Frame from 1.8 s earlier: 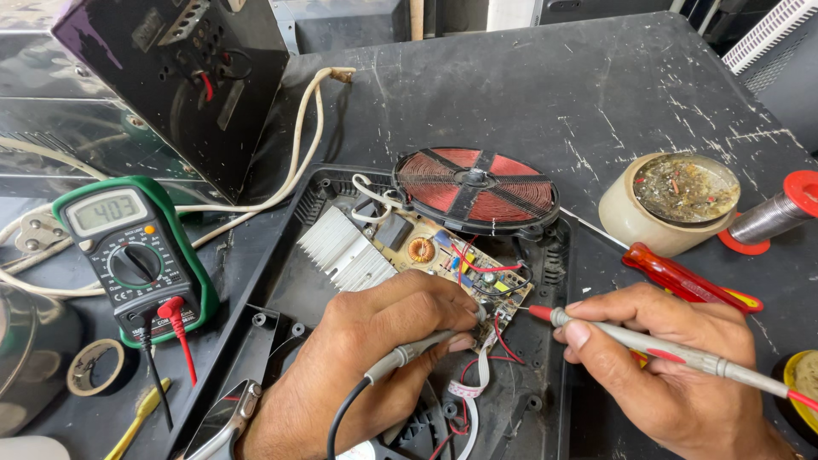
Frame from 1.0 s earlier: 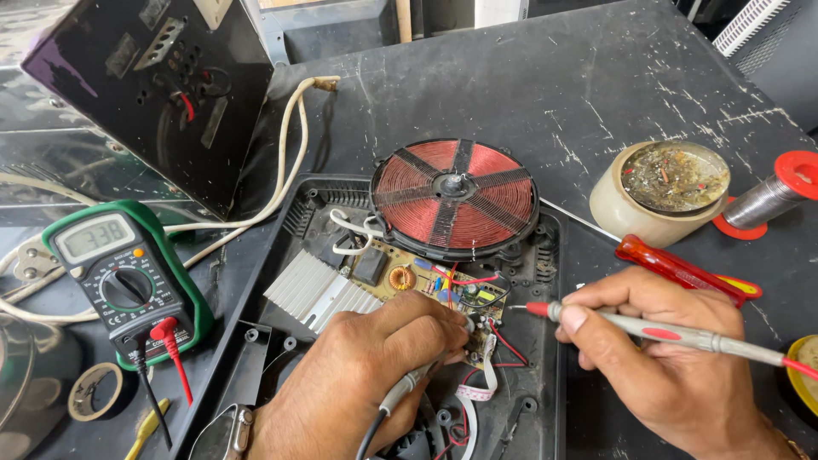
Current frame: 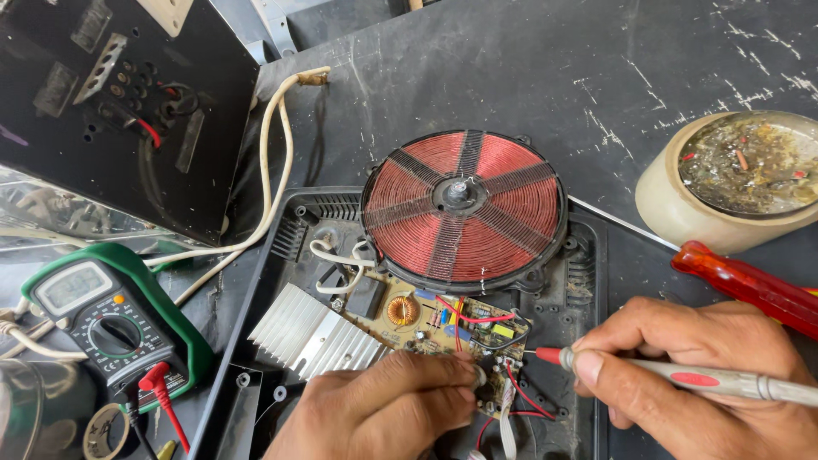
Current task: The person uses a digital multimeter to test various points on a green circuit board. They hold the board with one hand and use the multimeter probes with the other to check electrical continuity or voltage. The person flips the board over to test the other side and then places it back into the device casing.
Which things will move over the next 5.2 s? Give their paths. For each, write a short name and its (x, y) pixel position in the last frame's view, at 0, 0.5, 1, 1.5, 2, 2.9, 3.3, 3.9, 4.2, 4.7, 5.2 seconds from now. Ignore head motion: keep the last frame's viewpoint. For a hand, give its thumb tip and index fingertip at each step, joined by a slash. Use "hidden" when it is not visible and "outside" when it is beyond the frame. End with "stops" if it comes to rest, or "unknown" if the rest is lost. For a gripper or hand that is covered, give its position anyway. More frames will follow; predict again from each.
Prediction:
grey probe with red tip and lead: (690, 378) (651, 411) (651, 344) (602, 288) (659, 319) (775, 404) (679, 419) (646, 420) (639, 428) (621, 417) (625, 397)
grey probe with black lead: (404, 435) (412, 434) (191, 399) (267, 366) (312, 268) (323, 425) (379, 406) (393, 434) (414, 429) (456, 426) (404, 459)
circuit board with silver heatsink: (399, 326) (398, 323) (363, 378) (383, 337) (433, 262) (420, 297) stops
round copper induction coil: (463, 207) (463, 207) (463, 207) (471, 224) (530, 216) stops
left hand: (457, 423)/(454, 404) (464, 419)/(436, 406) (234, 355)/(250, 325) (332, 405)/(229, 358) (367, 306)/(332, 212) (412, 444)/(413, 400) (446, 430)/(454, 398) (443, 439)/(461, 412) (457, 439)/(473, 410) (438, 433)/(487, 400) outside/(478, 423)
right hand: (594, 368)/(596, 362) (605, 384)/(614, 362) (580, 306)/(591, 251) (571, 246)/(540, 221) (624, 279)/(605, 246) (680, 370)/(662, 331) (575, 417)/(572, 393) (567, 423)/(549, 394) (565, 431)/(547, 400) (552, 430)/(537, 394) (563, 428)/(544, 406)

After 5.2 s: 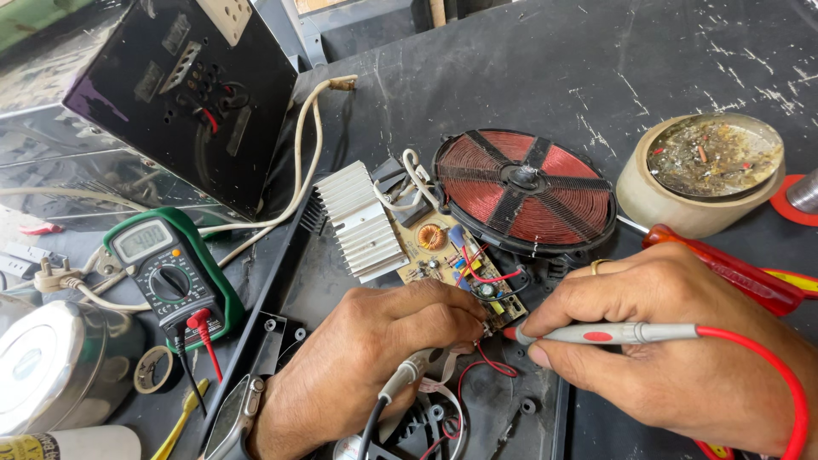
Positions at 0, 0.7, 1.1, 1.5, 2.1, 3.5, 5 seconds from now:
grey probe with red tip and lead: (598, 335) (591, 352) (600, 345) (603, 348) (605, 334) (609, 363) (607, 367)
grey probe with black lead: (412, 368) (430, 394) (384, 359) (411, 331) (405, 347) (410, 343) (404, 363)
left hand: (421, 377)/(472, 337) (445, 386)/(473, 350) (419, 351)/(444, 323) (408, 353)/(455, 310) (406, 360)/(459, 318) (413, 359)/(458, 317) (422, 366)/(461, 329)
right hand: (546, 361)/(531, 347) (537, 355)/(533, 332) (544, 355)/(535, 333) stops

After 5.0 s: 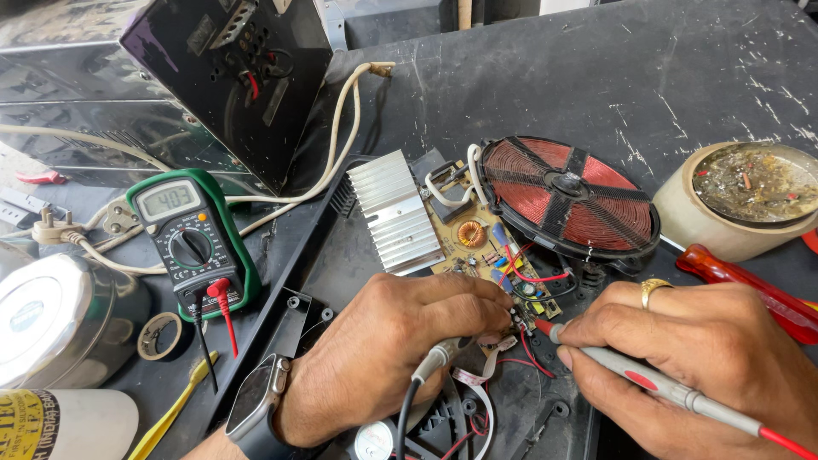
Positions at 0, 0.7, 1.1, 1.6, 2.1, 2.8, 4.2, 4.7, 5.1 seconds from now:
grey probe with red tip and lead: (643, 377) (638, 374) (635, 368) (649, 377) (645, 399) (643, 386) (641, 382) (648, 381) (657, 373)
grey probe with black lead: (438, 355) (438, 361) (443, 378) (433, 323) (451, 306) (464, 318) (393, 291) (342, 359) (357, 366)
left hand: (455, 360)/(502, 326) (451, 363)/(502, 325) (471, 355)/(509, 328) (463, 337)/(496, 310) (477, 331)/(485, 313) (472, 336)/(480, 312) (432, 321)/(434, 290) (362, 373)/(394, 314) (388, 365)/(408, 330)
right hand: (576, 360)/(571, 341) (574, 360)/(568, 338) (569, 364)/(564, 343) (574, 365)/(574, 342) (576, 359)/(581, 340) (571, 349)/(571, 333) (565, 350)/(570, 336) (576, 354)/(580, 338) (583, 346)/(588, 326)

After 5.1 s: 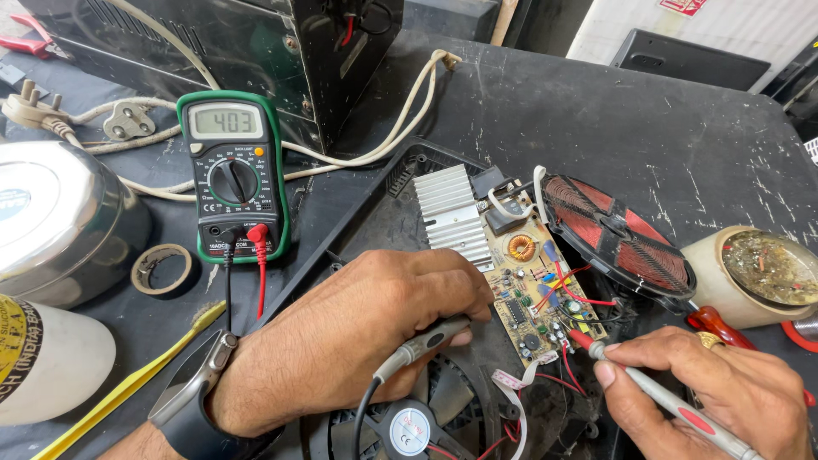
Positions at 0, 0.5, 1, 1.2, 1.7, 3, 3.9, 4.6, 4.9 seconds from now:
grey probe with red tip and lead: (680, 409) (678, 413) (676, 413) (675, 413) (675, 419) (676, 459) outside (763, 411) (765, 414)
grey probe with black lead: (424, 342) (426, 357) (428, 367) (428, 370) (427, 378) (421, 406) (413, 413) (416, 394) (418, 392)
left hand: (457, 348)/(486, 317) (440, 356)/(480, 316) (449, 358)/(478, 330) (445, 364)/(481, 332) (443, 373)/(491, 334) (447, 379)/(477, 352) (443, 389)/(475, 357) (438, 369)/(478, 344) (436, 374)/(470, 346)
right hand: (608, 372)/(618, 354) (609, 373)/(618, 358) (606, 375)/(615, 358) (603, 375)/(611, 355) (602, 380)/(611, 356) (607, 428)/(606, 409) (611, 432)/(616, 416) (660, 376)/(666, 372) (661, 376)/(664, 370)

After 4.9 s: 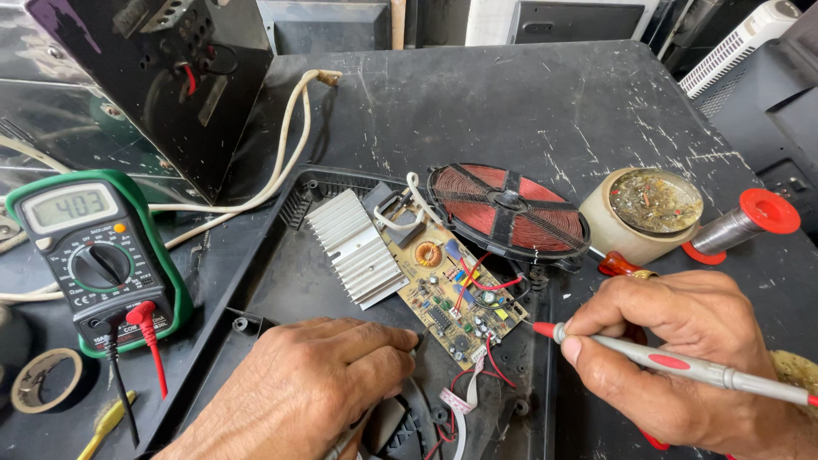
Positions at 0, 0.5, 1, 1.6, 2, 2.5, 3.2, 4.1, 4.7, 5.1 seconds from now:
grey probe with red tip and lead: (666, 360) (623, 400) (556, 407) (559, 429) (549, 424) (540, 437) (548, 415) (536, 412) (537, 425) (537, 423)
grey probe with black lead: (345, 438) (341, 451) (340, 453) (353, 391) (357, 385) (356, 379) (344, 327) (394, 253) (430, 270) (423, 260)
circuit board with silver heatsink: (421, 267) (421, 267) (421, 267) (431, 278) (429, 276) (429, 277) (425, 266) (427, 244) stops
left hand: (364, 412)/(391, 374) (365, 425)/(378, 391) (365, 421)/(395, 369) (388, 401)/(388, 372) (387, 401)/(380, 372) (389, 399)/(380, 369) (380, 347)/(376, 317) (379, 272)/(351, 194) (446, 315)/(352, 211) (439, 298)/(359, 212)
right hand: (576, 347)/(578, 340) (553, 374)/(550, 344) (506, 386)/(503, 366) (509, 397)/(507, 387) (506, 402)/(502, 389) (493, 408)/(494, 395) (507, 400)/(494, 374) (488, 409)/(478, 366) (492, 423)/(476, 363) (494, 415)/(477, 358)

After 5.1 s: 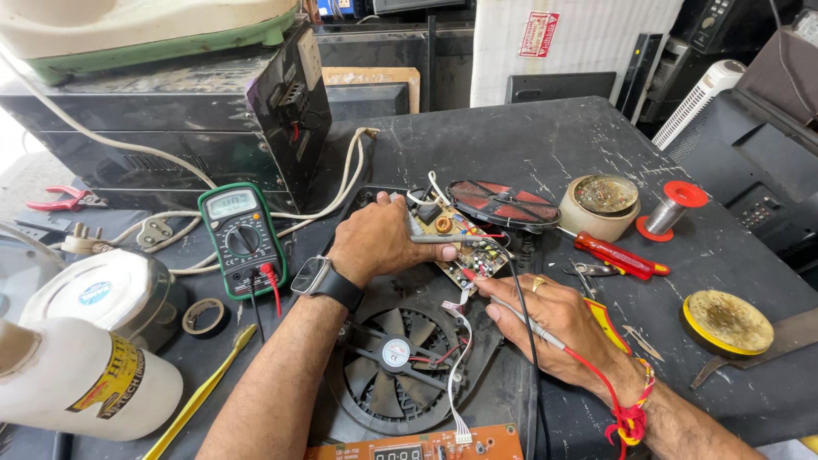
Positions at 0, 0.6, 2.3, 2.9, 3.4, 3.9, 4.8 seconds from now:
grey probe with red tip and lead: (518, 314) (603, 256) hidden hidden (623, 240) (617, 238) hidden
grey probe with black lead: (441, 238) (539, 256) hidden hidden (578, 193) (577, 197) (566, 188)
circuit board with silver heatsink: (444, 235) (423, 237) (456, 243) (457, 243) (458, 247) (460, 251) (433, 273)
left hand: (453, 258)/(395, 210) (490, 222)/(477, 217) (478, 248)/(486, 236) (466, 256)/(469, 242) (456, 268)/(437, 250) (462, 265)/(441, 251) (346, 399)/(357, 358)
right hand: (491, 314)/(476, 277) (580, 254)/(563, 221) unknown

